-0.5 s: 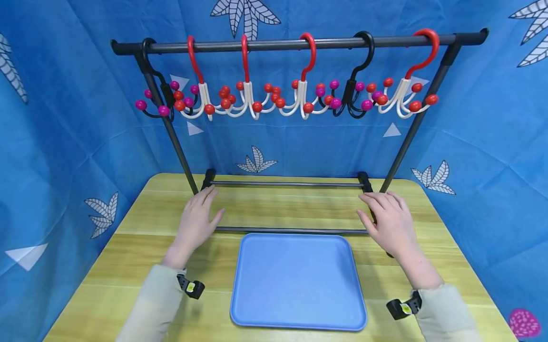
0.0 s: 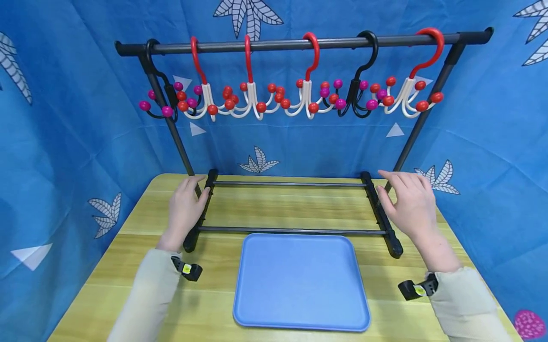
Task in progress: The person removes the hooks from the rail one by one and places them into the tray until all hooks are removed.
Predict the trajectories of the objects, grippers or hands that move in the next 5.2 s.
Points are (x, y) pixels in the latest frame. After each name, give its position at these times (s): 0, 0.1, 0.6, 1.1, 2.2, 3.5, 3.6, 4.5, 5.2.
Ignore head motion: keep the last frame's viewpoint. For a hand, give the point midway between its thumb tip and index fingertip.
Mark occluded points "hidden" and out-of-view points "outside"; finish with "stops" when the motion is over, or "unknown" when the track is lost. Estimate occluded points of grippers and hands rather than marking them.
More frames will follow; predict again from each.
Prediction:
red and white multi-prong hook: (408, 88) (408, 88) (408, 88) (408, 88) (407, 88) (418, 77) (421, 74) (416, 121) (379, 181)
left hand: (210, 182) (207, 179) (194, 165) (181, 151) (177, 140) (181, 142) stops
right hand: (379, 179) (383, 172) (405, 144) (427, 106) (428, 59) (439, 44) (443, 40) (438, 95) (393, 165)

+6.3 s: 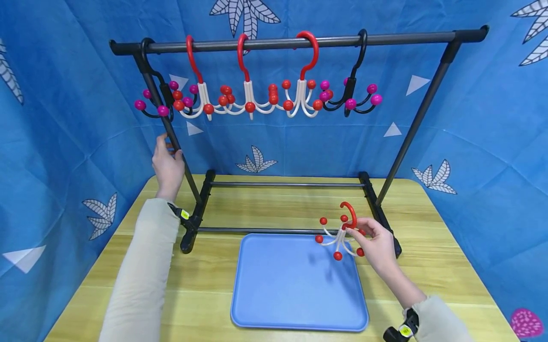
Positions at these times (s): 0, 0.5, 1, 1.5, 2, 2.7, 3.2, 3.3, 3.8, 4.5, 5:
red and white multi-prong hook: (341, 235) (336, 245) (333, 249) stops
black multi-prong hook with pink balls: (349, 87) (349, 87) (349, 87) (349, 87) (349, 87) (349, 87) (349, 87) (349, 87) (350, 88) (356, 78) (351, 87)
right hand: (349, 225) (344, 239) (340, 244) (338, 243) (351, 210) (365, 142) (370, 81) (369, 72) (363, 57) (368, 46) (367, 56)

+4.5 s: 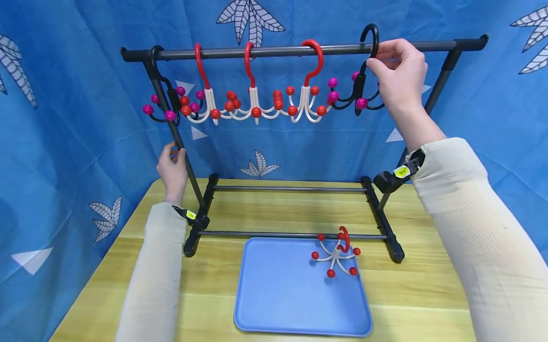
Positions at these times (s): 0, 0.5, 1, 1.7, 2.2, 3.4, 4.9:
black multi-prong hook with pink balls: (360, 85) (355, 94) (354, 117) (330, 163) (317, 194) (306, 240) (306, 250)
right hand: (372, 54) (370, 64) (371, 90) (340, 144) (326, 180) (310, 231) (314, 233)

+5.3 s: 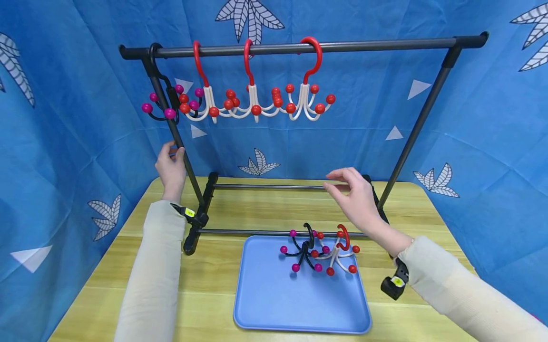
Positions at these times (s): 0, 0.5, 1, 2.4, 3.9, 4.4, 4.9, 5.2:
red and white multi-prong hook: (304, 95) (304, 95) (304, 95) (309, 91) (290, 160) (276, 193) (271, 215) (268, 227)
right hand: (326, 182) (329, 122) (323, 79) (311, 57) (292, 138) (275, 175) (270, 199) (267, 212)

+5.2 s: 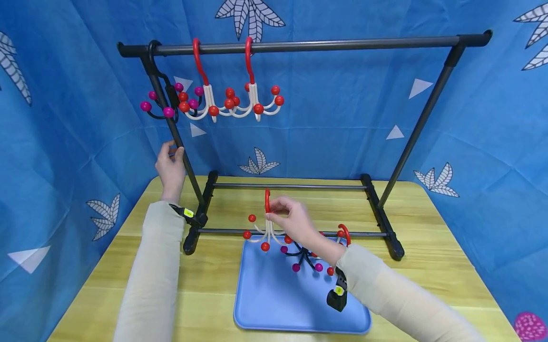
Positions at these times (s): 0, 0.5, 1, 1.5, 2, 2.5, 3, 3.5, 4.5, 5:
red and white multi-prong hook: (269, 227) (270, 242) (272, 249) stops
left hand: (182, 144) (182, 144) (182, 144) (182, 144) (182, 145) (182, 146) (182, 147) (182, 146) (147, 130) (134, 101)
right hand: (268, 212) (269, 228) (271, 237) (271, 247) (274, 245) (279, 236) (299, 216) (319, 194) (380, 144) (423, 127)

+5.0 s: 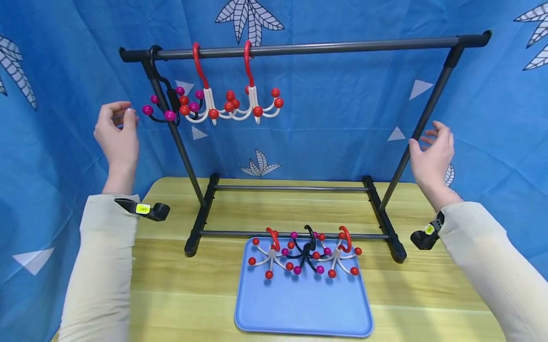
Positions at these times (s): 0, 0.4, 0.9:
left hand: (136, 105) (146, 83) (203, 75)

